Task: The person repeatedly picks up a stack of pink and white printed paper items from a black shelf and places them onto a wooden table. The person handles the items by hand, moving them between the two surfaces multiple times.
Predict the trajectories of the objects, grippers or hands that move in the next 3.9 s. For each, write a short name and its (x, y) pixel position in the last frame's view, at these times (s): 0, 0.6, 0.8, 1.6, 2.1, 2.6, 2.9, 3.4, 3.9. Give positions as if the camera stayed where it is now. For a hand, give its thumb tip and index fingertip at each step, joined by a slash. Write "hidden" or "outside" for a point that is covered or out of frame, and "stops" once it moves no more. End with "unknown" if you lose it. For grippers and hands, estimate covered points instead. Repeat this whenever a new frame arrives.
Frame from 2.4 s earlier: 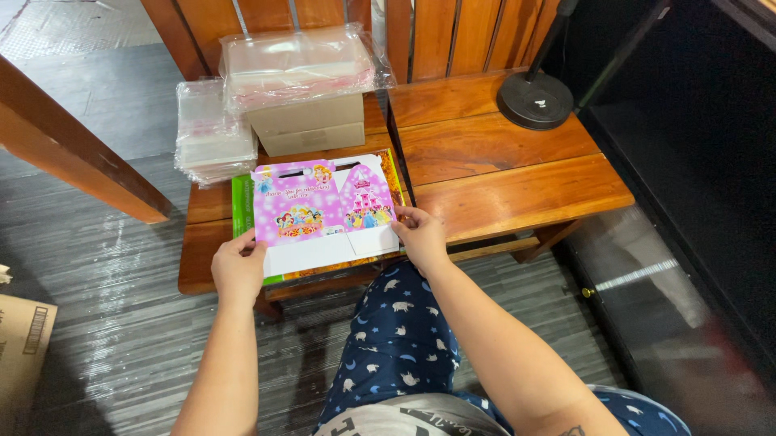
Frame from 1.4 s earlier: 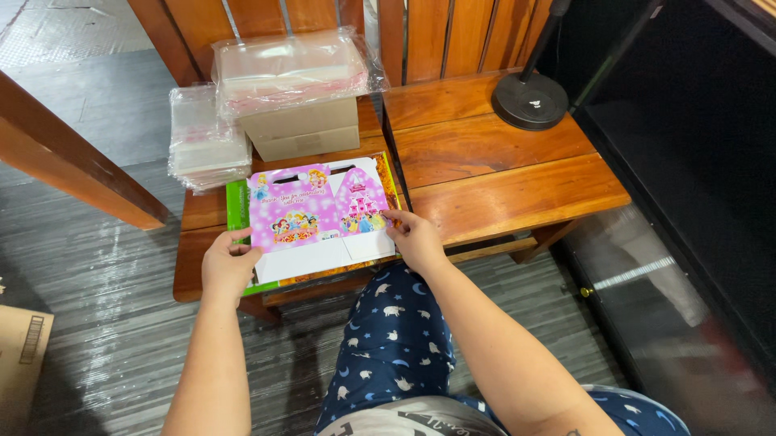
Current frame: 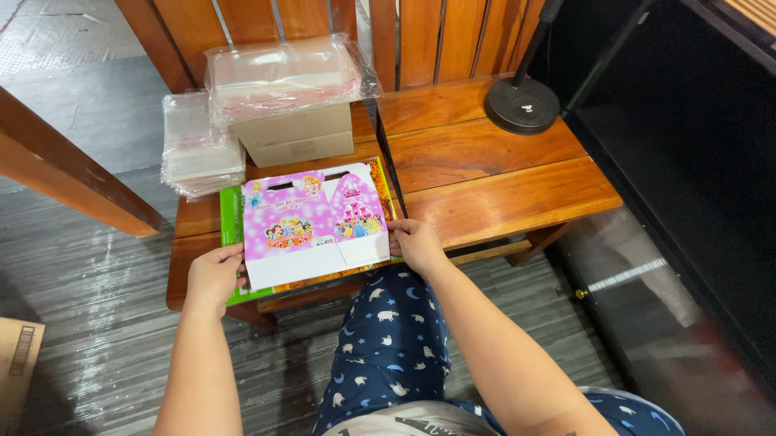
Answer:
left hand: (241, 258)/(244, 248) (263, 216)/(254, 206) (377, 204)/(369, 190) outside outside outside outside outside outside
right hand: (396, 231)/(385, 226) (481, 227)/(473, 222) (609, 233)/(602, 221) outside outside outside outside outside outside

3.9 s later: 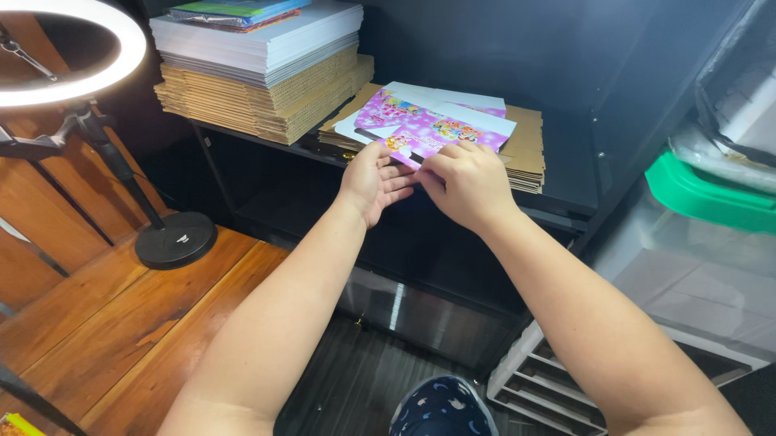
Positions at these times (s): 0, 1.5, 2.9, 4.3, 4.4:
pink and white princess flat paper box: (434, 126) (399, 134) (409, 150) (121, 324) (78, 351)
left hand: (392, 150)/(403, 156) (390, 143)/(387, 154) (350, 170)/(341, 163) outside outside
right hand: (424, 174)/(427, 170) (420, 175)/(418, 167) (482, 150)/(487, 143) (215, 308)/(223, 292) (178, 328)/(187, 309)

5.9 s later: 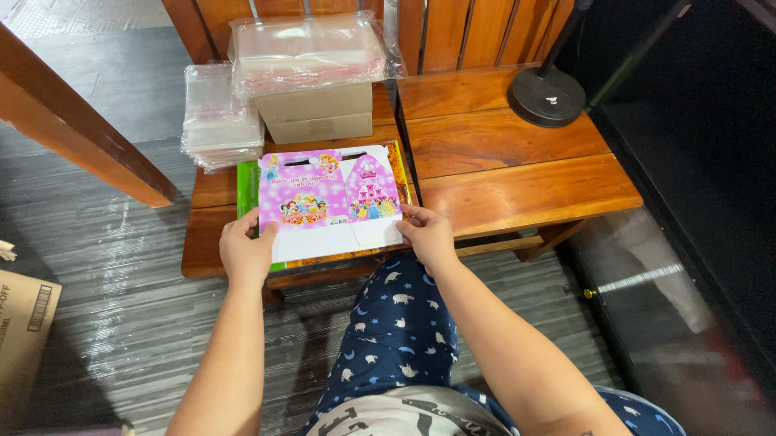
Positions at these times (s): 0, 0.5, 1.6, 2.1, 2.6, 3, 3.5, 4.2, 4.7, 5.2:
pink and white princess flat paper box: (330, 203) (331, 203) (332, 203) (332, 203) (332, 203) (438, 185) stops
left hand: (275, 226)/(258, 212) (270, 227)/(259, 215) (266, 225)/(258, 216) (265, 226)/(258, 217) (267, 226)/(259, 218) (278, 201)/(265, 187) (538, 179)/(543, 172) outside outside outside
right hand: (396, 223)/(401, 207) (396, 224)/(402, 208) (396, 224)/(399, 209) (397, 224)/(400, 209) (398, 223)/(400, 208) (448, 219)/(452, 203) (720, 264)/(730, 248) outside outside outside

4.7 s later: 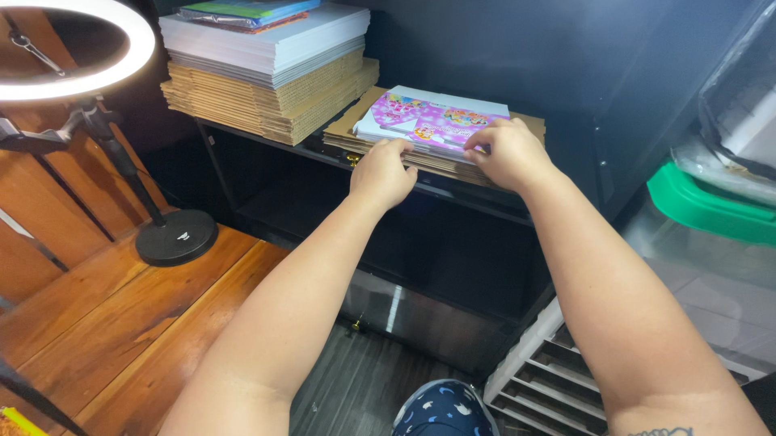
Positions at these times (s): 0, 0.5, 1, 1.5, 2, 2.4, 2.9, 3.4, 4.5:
pink and white princess flat paper box: (436, 120) (437, 120) (435, 117) (433, 121) (429, 141) (434, 138) (411, 140) (396, 147) (425, 152)
left hand: (413, 171)/(411, 151) (418, 174)/(412, 145) (420, 180)/(419, 149) (428, 180)/(423, 158) (404, 160)/(402, 154) (379, 136)/(387, 143) (396, 147)/(400, 152) (372, 158)/(353, 151) (352, 157)/(341, 140)
right hand: (466, 154)/(468, 149) (470, 148)/(472, 146) (484, 132)/(481, 134) (467, 150)/(470, 150) (493, 179)/(479, 150) (502, 158)/(496, 160) (441, 171)/(435, 167) (466, 144)/(465, 136) (499, 165)/(504, 155)

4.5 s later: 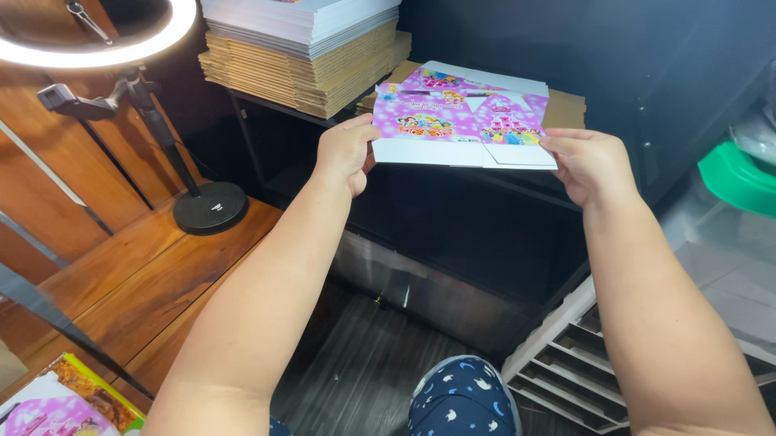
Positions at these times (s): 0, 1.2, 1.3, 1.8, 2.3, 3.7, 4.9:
pink and white princess flat paper box: (461, 127) (103, 333) (63, 368) outside outside outside outside
left hand: (385, 132)/(374, 114) (5, 415)/outside outside outside outside outside outside
right hand: (536, 143)/(542, 132) (219, 295)/(223, 276) (185, 319)/(189, 301) (97, 418)/(93, 387) (113, 425)/(105, 399) (123, 427)/(118, 400) outside/(103, 421)

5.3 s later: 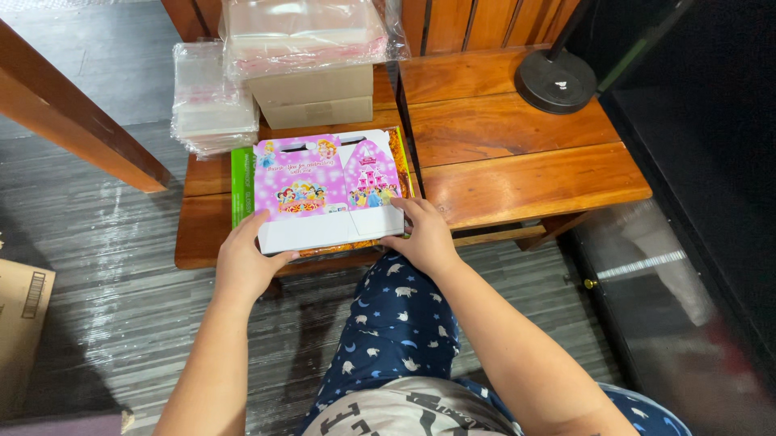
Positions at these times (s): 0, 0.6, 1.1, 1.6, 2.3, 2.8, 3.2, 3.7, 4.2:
left hand: (295, 255)/(264, 212) (295, 259)/(264, 215) (396, 189)/(383, 158) (748, 206)/(765, 180) outside outside outside outside outside
right hand: (384, 242)/(395, 200) (384, 246)/(397, 199) (549, 239)/(552, 221) outside outside outside outside outside outside

